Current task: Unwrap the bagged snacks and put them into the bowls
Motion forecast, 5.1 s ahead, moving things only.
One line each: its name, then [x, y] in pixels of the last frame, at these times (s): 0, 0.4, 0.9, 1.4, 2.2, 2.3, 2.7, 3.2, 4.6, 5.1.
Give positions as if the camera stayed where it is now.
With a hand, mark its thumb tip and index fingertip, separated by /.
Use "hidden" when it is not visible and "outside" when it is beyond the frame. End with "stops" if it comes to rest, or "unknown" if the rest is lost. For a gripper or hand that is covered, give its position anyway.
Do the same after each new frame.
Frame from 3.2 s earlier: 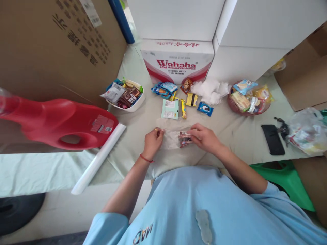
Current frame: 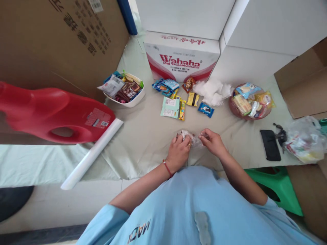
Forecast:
small brown snack packet: [186, 138] [177, 140] [213, 119] [254, 99] [257, 97] [257, 97] [257, 97] [273, 106] hidden hidden
clear plastic wrap: [189, 138] [177, 139] [213, 119] [254, 99] [257, 97] [257, 97] [257, 97] [273, 106] hidden hidden
reddish bowl of snacks: [251, 103] [251, 103] [251, 103] [251, 103] [251, 103] [251, 103] [253, 102] [268, 110] [281, 72] [279, 68]
left hand: [189, 145]/[192, 140] [178, 155]/[183, 154] [158, 158]/[161, 156] [158, 158]/[161, 156] [150, 150]/[152, 147] [147, 138]/[148, 135] [148, 105]/[139, 100] [141, 104]/[131, 98] unknown
right hand: [198, 136]/[199, 138] [174, 139]/[176, 137] [220, 116]/[216, 112] [261, 87]/[258, 89] [219, 129]/[215, 127] [216, 134]/[213, 130] [236, 118]/[242, 110] [252, 123]/[254, 122] [271, 82]/[266, 79] [288, 79]/[268, 77]

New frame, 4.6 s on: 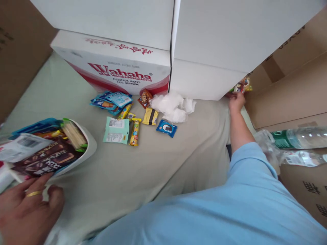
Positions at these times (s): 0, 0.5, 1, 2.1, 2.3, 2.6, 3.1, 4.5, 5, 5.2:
white plastic bowl: hidden hidden [86, 171] [116, 128] [131, 115] [127, 130] [193, 138] [210, 119] stops
bunch of assorted snack packets: hidden hidden [91, 164] [117, 125] stops
clear plastic wrap: hidden hidden hidden hidden hidden hidden hidden [149, 185] [138, 176] [142, 173]
right hand: [235, 95]/[231, 91] [249, 92]/[232, 89] [215, 121]/[211, 126] [148, 111]/[154, 114] [148, 109]/[156, 111] [150, 121]/[159, 127] [209, 157]/[204, 149] [150, 186]/[154, 186] [133, 198]/[143, 198] [140, 184]/[150, 180]

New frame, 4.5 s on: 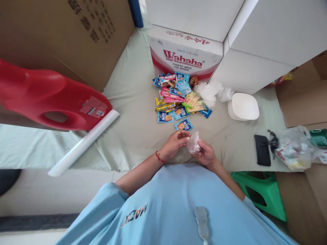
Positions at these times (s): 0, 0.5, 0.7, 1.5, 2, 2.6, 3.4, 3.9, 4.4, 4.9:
clear plastic wrap: [193, 143] [186, 135] [188, 134] [184, 136] [183, 140] [182, 140] [180, 141] [178, 139] [202, 160] [240, 179]
left hand: [190, 137]/[187, 134] [186, 139]/[184, 140] [187, 140]/[184, 141] [171, 128]/[169, 133] [157, 126]/[155, 131] [158, 128]/[156, 133] [153, 140]/[152, 142] [154, 149]/[151, 149] [171, 162]/[171, 159] [163, 152]/[164, 152]
right hand: [197, 142]/[196, 145] [183, 148]/[186, 152] [188, 140]/[192, 142] [200, 135]/[198, 136] [208, 140]/[209, 136] [190, 150]/[189, 142] [202, 147]/[205, 150] [193, 142]/[188, 135] [206, 172]/[206, 174] [234, 170]/[241, 175]

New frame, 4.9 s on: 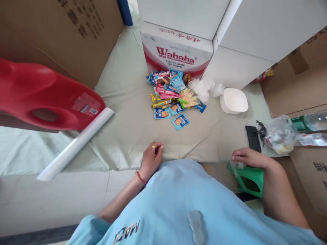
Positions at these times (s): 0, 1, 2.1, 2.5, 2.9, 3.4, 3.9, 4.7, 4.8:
clear plastic wrap: hidden [215, 90] [183, 133] [171, 126] [170, 135] [170, 140] [179, 144] [182, 133] [182, 136]
left hand: [161, 147]/[163, 147] [158, 147]/[160, 149] [174, 128]/[174, 132] [155, 125]/[153, 129] [161, 130]/[157, 132] [160, 131]/[152, 138] unknown
right hand: [230, 158]/[236, 163] [214, 98]/[211, 103] [191, 132]/[192, 128] [199, 133]/[199, 133] [187, 136]/[187, 129] [184, 136]/[186, 137] [196, 134]/[197, 136] [203, 128]/[197, 133] [195, 132]/[191, 136]

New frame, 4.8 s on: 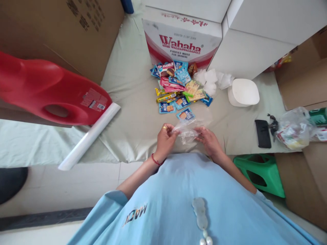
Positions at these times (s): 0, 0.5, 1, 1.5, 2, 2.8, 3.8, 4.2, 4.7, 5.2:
clear plastic wrap: [188, 131] [179, 136] [187, 135] [187, 140] [194, 140] stops
green-edged cracker packet: [195, 93] [195, 93] [195, 93] [195, 93] [195, 93] [193, 94] [223, 118] [223, 118] [184, 134] [184, 133]
left hand: [178, 130]/[173, 130] [160, 122]/[156, 124] [176, 137]/[177, 140] [173, 127]/[173, 116] [176, 136]/[178, 124] [177, 136]/[177, 125] [176, 136]/[177, 126] [177, 137]/[177, 126] [175, 139]/[176, 127] [175, 139]/[175, 127]
right hand: [202, 126]/[197, 130] [201, 132]/[202, 131] [201, 136]/[202, 134] [205, 143]/[205, 136] [217, 134]/[216, 132] [197, 97]/[192, 88] [228, 121]/[224, 114] [226, 120]/[223, 109] [185, 132]/[181, 125] [187, 138]/[181, 128]

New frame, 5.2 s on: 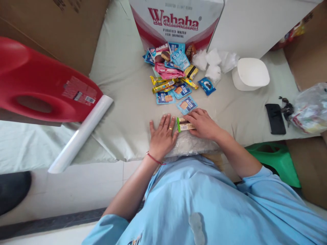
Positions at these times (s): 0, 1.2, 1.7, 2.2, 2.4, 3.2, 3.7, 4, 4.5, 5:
clear plastic wrap: [191, 142] [191, 142] [188, 138] [187, 125] [184, 122] [192, 117] [193, 117] [189, 121] [190, 123] [190, 124]
left hand: [177, 132]/[176, 117] [180, 134]/[173, 116] [160, 154]/[167, 140] [159, 123]/[158, 127] [147, 117]/[146, 116] [184, 127]/[190, 122] [185, 127]/[191, 122] [181, 131]/[187, 129] [169, 95]/[167, 100] [172, 125]/[170, 126]
right hand: [191, 129]/[182, 118] [186, 131]/[181, 117] [209, 154]/[206, 151] [208, 118]/[207, 120] [209, 110]/[206, 108] [189, 100]/[188, 101] [184, 106]/[184, 107] [189, 127]/[181, 125] [188, 131]/[180, 130] [191, 131]/[184, 129]

